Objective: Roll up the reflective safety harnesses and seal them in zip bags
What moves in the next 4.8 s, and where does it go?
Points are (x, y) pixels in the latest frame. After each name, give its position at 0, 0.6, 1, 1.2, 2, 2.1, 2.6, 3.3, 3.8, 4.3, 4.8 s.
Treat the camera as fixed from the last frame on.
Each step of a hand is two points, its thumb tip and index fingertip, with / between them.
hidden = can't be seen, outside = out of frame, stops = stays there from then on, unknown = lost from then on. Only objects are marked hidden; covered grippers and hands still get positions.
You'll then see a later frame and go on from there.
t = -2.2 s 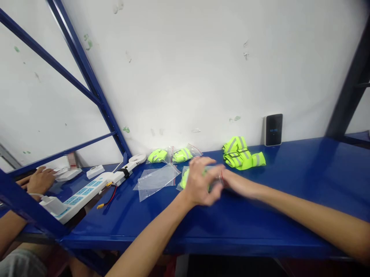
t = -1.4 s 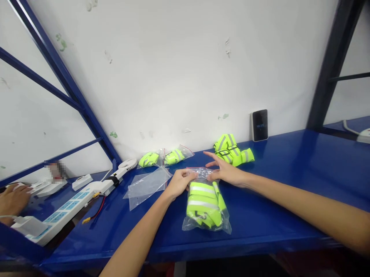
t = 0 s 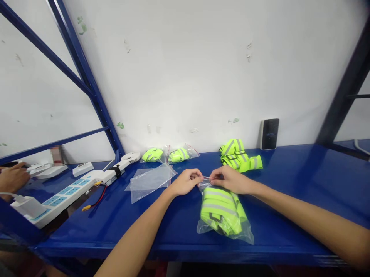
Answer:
zip bag with rolled neon harness: (223, 210) (220, 209) (220, 209) (220, 209) (221, 210) (221, 210) (220, 211) (217, 211) (214, 206) (213, 203) (211, 201)
left hand: (205, 178)/(203, 181) (206, 177)/(205, 181) (206, 177)/(205, 181) (206, 178)/(206, 181) (206, 176)/(206, 180) (206, 177)/(207, 179) (206, 178)/(207, 179) (208, 178)/(207, 181) (198, 174)/(198, 177) (195, 174)/(195, 177) (202, 173)/(205, 167)
right hand: (211, 182)/(211, 184) (213, 179)/(211, 181) (212, 178)/(210, 180) (212, 179)/(210, 180) (211, 177)/(209, 179) (211, 177)/(209, 179) (211, 177)/(209, 179) (213, 179)/(211, 180) (218, 174)/(217, 177) (223, 170)/(223, 177) (218, 166)/(216, 168)

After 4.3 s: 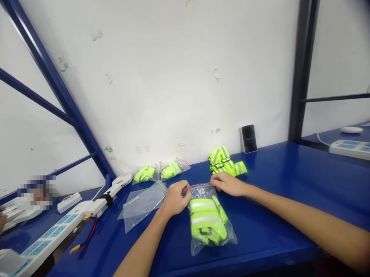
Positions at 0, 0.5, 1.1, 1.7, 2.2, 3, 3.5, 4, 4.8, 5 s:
zip bag with rolled neon harness: (208, 219) (206, 218) (207, 219) (207, 219) (208, 220) (213, 223) (216, 213) (204, 190) (193, 166) (193, 166)
left hand: (187, 192)/(188, 194) (194, 189)/(196, 182) (201, 188)/(203, 190) (202, 186)/(204, 189) (202, 190)/(202, 191) (205, 183)/(204, 187) (196, 181)/(195, 184) (186, 174)/(188, 179) (200, 190)/(202, 186) (201, 190)/(204, 188)
right hand: (212, 182)/(214, 189) (207, 180)/(206, 182) (206, 186)/(206, 186) (206, 187)/(204, 188) (206, 190)/(207, 192) (208, 179)/(214, 185) (216, 172)/(224, 177) (200, 149)/(205, 155) (208, 155)/(208, 154) (221, 162)/(221, 163)

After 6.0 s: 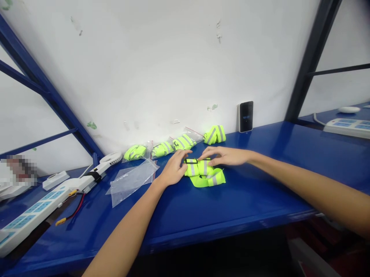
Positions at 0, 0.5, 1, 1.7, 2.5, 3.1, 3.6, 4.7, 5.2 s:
neon reflective harness with black buckle: (204, 172) (203, 169) (200, 168) (211, 180) (206, 197) (209, 202) (206, 195) (198, 197) (199, 198)
left hand: (184, 165)/(193, 155) (189, 173)/(196, 158) (189, 157)/(192, 157) (193, 164)/(194, 146) (173, 147)/(177, 143) (179, 147)/(182, 145) (182, 148)/(194, 149) (186, 152)/(182, 142) (186, 154)/(179, 145)
right hand: (210, 167)/(198, 162) (213, 173)/(197, 161) (203, 170)/(194, 152) (206, 151)/(200, 147) (201, 152)/(200, 153) (199, 157)/(200, 160) (201, 152)/(196, 148) (190, 154)/(190, 151) (191, 154)/(189, 148)

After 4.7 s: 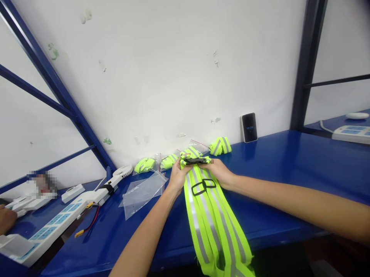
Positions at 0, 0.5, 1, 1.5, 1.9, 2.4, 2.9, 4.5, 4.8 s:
neon reflective harness with black buckle: (208, 206) (209, 208) (209, 210) (211, 212) (214, 211) (215, 212) (213, 210) (207, 214) (207, 212)
left hand: (194, 164)/(190, 154) (194, 165)/(187, 156) (196, 164)/(192, 157) (196, 168)/(195, 160) (202, 170)/(199, 161) (201, 168)/(199, 159) (198, 166)/(194, 158) (196, 168)/(192, 160) (197, 169)/(191, 157)
right hand: (198, 166)/(198, 163) (199, 166)/(197, 160) (201, 168)/(201, 164) (201, 167)/(199, 162) (206, 165)/(200, 160) (203, 169)/(197, 159) (203, 169)/(197, 157) (202, 176)/(199, 161) (200, 174)/(199, 164)

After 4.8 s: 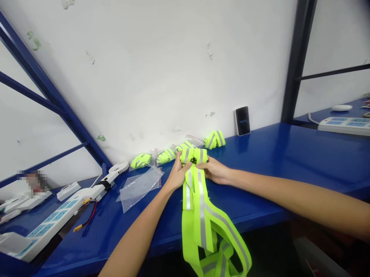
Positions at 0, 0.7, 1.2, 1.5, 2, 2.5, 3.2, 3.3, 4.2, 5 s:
neon reflective harness with black buckle: (201, 202) (197, 200) (206, 196) (208, 193) (208, 192) (206, 183) (199, 186) (200, 183) (198, 170) (195, 174)
left hand: (192, 162)/(186, 151) (188, 161)/(183, 150) (190, 159)/(181, 147) (191, 163)/(185, 154) (191, 165)/(188, 157) (184, 162)/(181, 145) (193, 166)/(192, 159) (191, 163)/(190, 157) (187, 156)/(186, 149) (191, 164)/(189, 154)
right hand: (195, 167)/(194, 157) (197, 152)/(190, 153) (196, 160)/(194, 144) (194, 162)/(193, 158) (196, 166)/(192, 153) (197, 160)/(192, 149) (196, 169)/(190, 147) (195, 167)/(191, 143) (192, 164)/(203, 159) (196, 151)/(194, 155)

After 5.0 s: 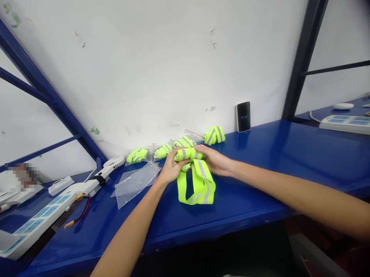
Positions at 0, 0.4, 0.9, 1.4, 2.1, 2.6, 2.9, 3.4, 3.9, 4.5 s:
neon reflective harness with black buckle: (194, 171) (195, 163) (193, 162) (198, 160) (201, 154) (199, 158) (198, 161) (199, 162) (198, 168) (195, 163)
left hand: (189, 160)/(188, 150) (188, 155)/(178, 140) (189, 158)/(186, 145) (194, 160)/(190, 149) (191, 154)/(181, 145) (187, 154)/(188, 150) (187, 156)/(189, 156) (191, 159)/(178, 142) (194, 161)/(183, 149) (192, 158)/(186, 147)
right hand: (195, 147)/(193, 151) (196, 153)/(192, 143) (194, 157)/(194, 141) (200, 145)/(195, 144) (206, 135)/(196, 137) (203, 139)/(194, 144) (200, 142)/(194, 148) (199, 143)/(194, 149) (195, 150)/(195, 151) (196, 153)/(195, 143)

